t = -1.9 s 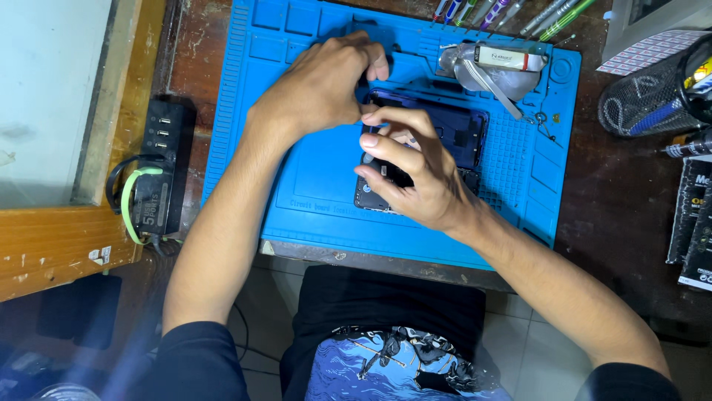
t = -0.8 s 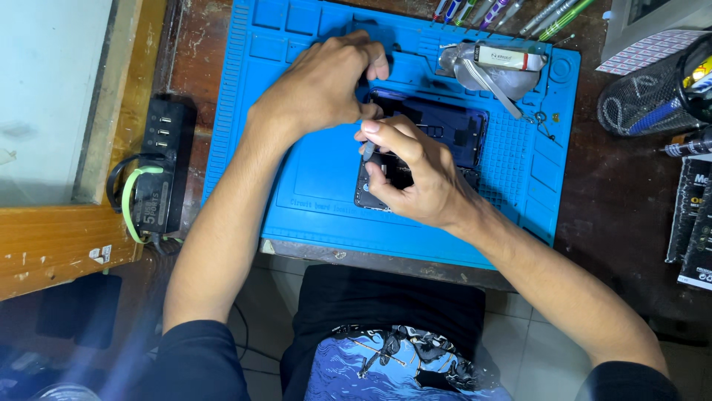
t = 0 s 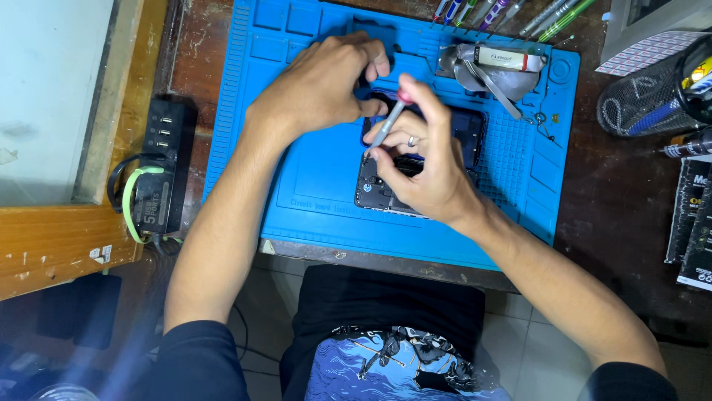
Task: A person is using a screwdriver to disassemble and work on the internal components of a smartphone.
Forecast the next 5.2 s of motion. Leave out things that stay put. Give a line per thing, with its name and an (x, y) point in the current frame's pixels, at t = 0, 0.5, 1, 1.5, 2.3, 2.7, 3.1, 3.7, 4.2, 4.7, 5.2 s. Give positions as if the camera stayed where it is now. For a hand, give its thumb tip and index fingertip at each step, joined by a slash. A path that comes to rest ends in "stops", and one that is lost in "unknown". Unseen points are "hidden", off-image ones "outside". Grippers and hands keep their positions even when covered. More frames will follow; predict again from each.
silver precision screwdriver with red cap: (387, 124) (494, 57) (511, 53) (415, 131) (399, 143) (393, 153) (396, 166) (392, 176) (390, 182) (396, 167) (392, 180)
left hand: (374, 110)/(378, 79) (423, 115)/(416, 106) (418, 123)/(414, 124) (403, 136)/(407, 135) (380, 150)/(377, 117) (374, 163)/(380, 119) stops
right hand: (373, 152)/(406, 83) (454, 81)/(561, 17) (471, 71)/(589, 16) (394, 157)/(436, 81) (384, 167)/(408, 100) (382, 171)/(402, 123) (374, 184)/(403, 150) (383, 183)/(393, 164) (376, 195)/(396, 167) (389, 179)/(402, 149) (377, 184)/(396, 171)

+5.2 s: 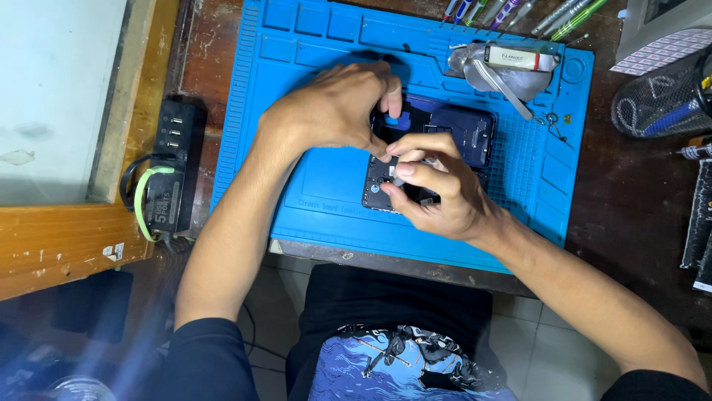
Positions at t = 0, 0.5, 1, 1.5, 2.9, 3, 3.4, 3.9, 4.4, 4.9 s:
silver precision screwdriver with red cap: (399, 180) (400, 179) (404, 174) (401, 177) (400, 182) (402, 178) (400, 187) (403, 179) (399, 182) (415, 162)
left hand: (383, 161)/(385, 120) (385, 161)/(385, 121) (387, 159)/(384, 120) (395, 123)/(398, 79) (398, 107)/(385, 97) stops
right hand: (385, 185)/(404, 172) (390, 187)/(410, 167) (405, 179)/(409, 162) (399, 183)/(409, 168) (396, 183)/(406, 175) (401, 182)/(411, 169) (389, 188)/(404, 181) (404, 182)/(413, 168) (403, 183)/(409, 171) (397, 173)/(425, 143)

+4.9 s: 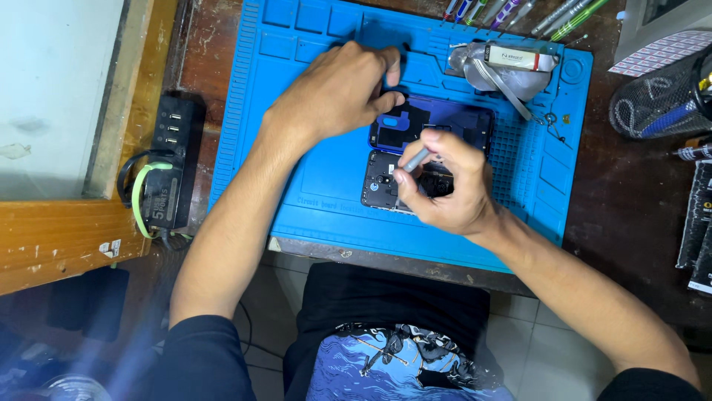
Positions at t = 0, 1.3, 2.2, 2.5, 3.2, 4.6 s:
silver precision screwdriver with red cap: (416, 159) (428, 162) (402, 196) (397, 209) (398, 209) (404, 206)
left hand: (399, 102)/(387, 90) (410, 137)/(403, 133) (409, 184)/(401, 141) (408, 187)/(402, 140) (407, 168)/(402, 137) (403, 165)/(405, 135)
right hand: (397, 171)/(426, 141) (407, 185)/(446, 125) (397, 204)/(406, 197) (397, 208)/(395, 208) (396, 209)/(394, 206) (401, 208)/(407, 199)

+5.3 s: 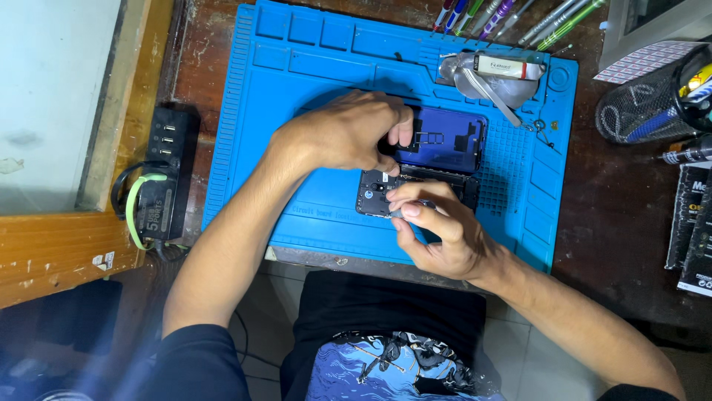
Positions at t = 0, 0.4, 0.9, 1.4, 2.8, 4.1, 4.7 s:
silver precision screwdriver with red cap: (398, 214) (398, 217) (399, 214) (401, 212) (400, 212) (400, 207) (494, 125)
left hand: (397, 172)/(397, 142) (399, 173)/(397, 143) (397, 174)/(395, 144) (397, 173)/(397, 143) (394, 174)/(395, 143) (400, 162)/(399, 149) (442, 180)/(412, 180)
right hand: (396, 218)/(401, 212) (396, 222)/(400, 215) (403, 218)/(405, 211) (400, 217)/(406, 209) (397, 217)/(403, 206) (399, 211)/(403, 187) (462, 145)/(544, 83)

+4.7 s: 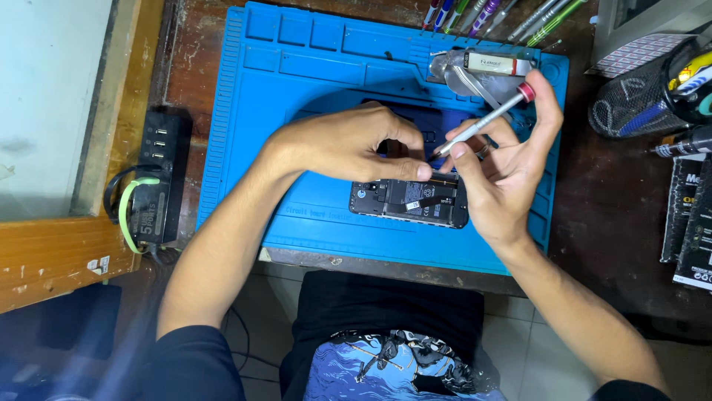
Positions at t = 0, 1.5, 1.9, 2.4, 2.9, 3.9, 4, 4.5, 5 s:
silver precision screwdriver with red cap: (483, 123) (367, 176) (363, 182) (349, 206) (350, 207) (350, 209) (354, 201) stops
left hand: (432, 178)/(403, 179) (368, 178)/(360, 152) (367, 178)/(360, 150) (365, 179)/(365, 148) (366, 179)/(365, 145) (369, 178)/(363, 147) (368, 177)/(363, 146) (366, 175)/(366, 145) (367, 170)/(365, 145)
right hand: (451, 142)/(531, 79) (363, 196)/(377, 141) (363, 195)/(367, 151) (354, 212)/(340, 208) (360, 208)/(345, 196) (352, 208)/(340, 199) (354, 205)/(343, 194) (350, 209)/(341, 196) (363, 203)/(346, 193)

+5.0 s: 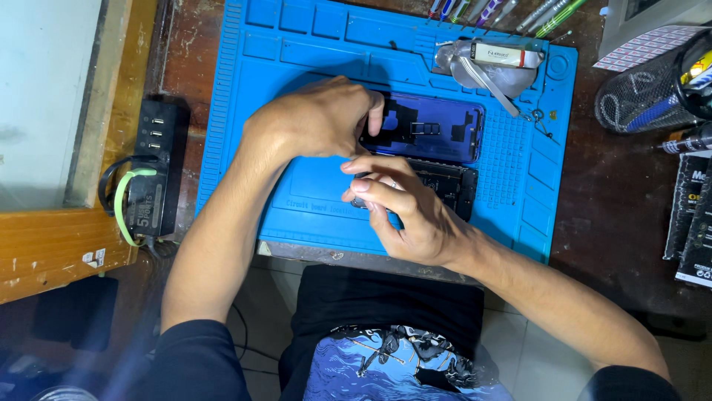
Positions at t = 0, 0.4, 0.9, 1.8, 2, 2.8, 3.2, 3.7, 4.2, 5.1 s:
silver precision screwdriver with red cap: (358, 197) (359, 197) hidden hidden hidden hidden (380, 173) (503, 91) (540, 97) (517, 141)
left hand: (371, 163)/(369, 138) (372, 168)/(372, 137) (372, 167)/(370, 137) (372, 168)/(369, 140) (371, 167)/(367, 139) (363, 165)/(367, 137) (373, 166)/(368, 146) (426, 147)/(421, 147) (426, 138)/(429, 139) (434, 176)/(431, 161)
right hand: (368, 197)/(351, 186) (361, 202)/(352, 188) (356, 206)/(351, 191) (363, 199)/(356, 199) (368, 197)/(358, 193) (358, 198)/(358, 192) (365, 189)/(385, 141) (456, 108)/(563, 44) (494, 106)/(615, 53) (485, 151)/(555, 112)

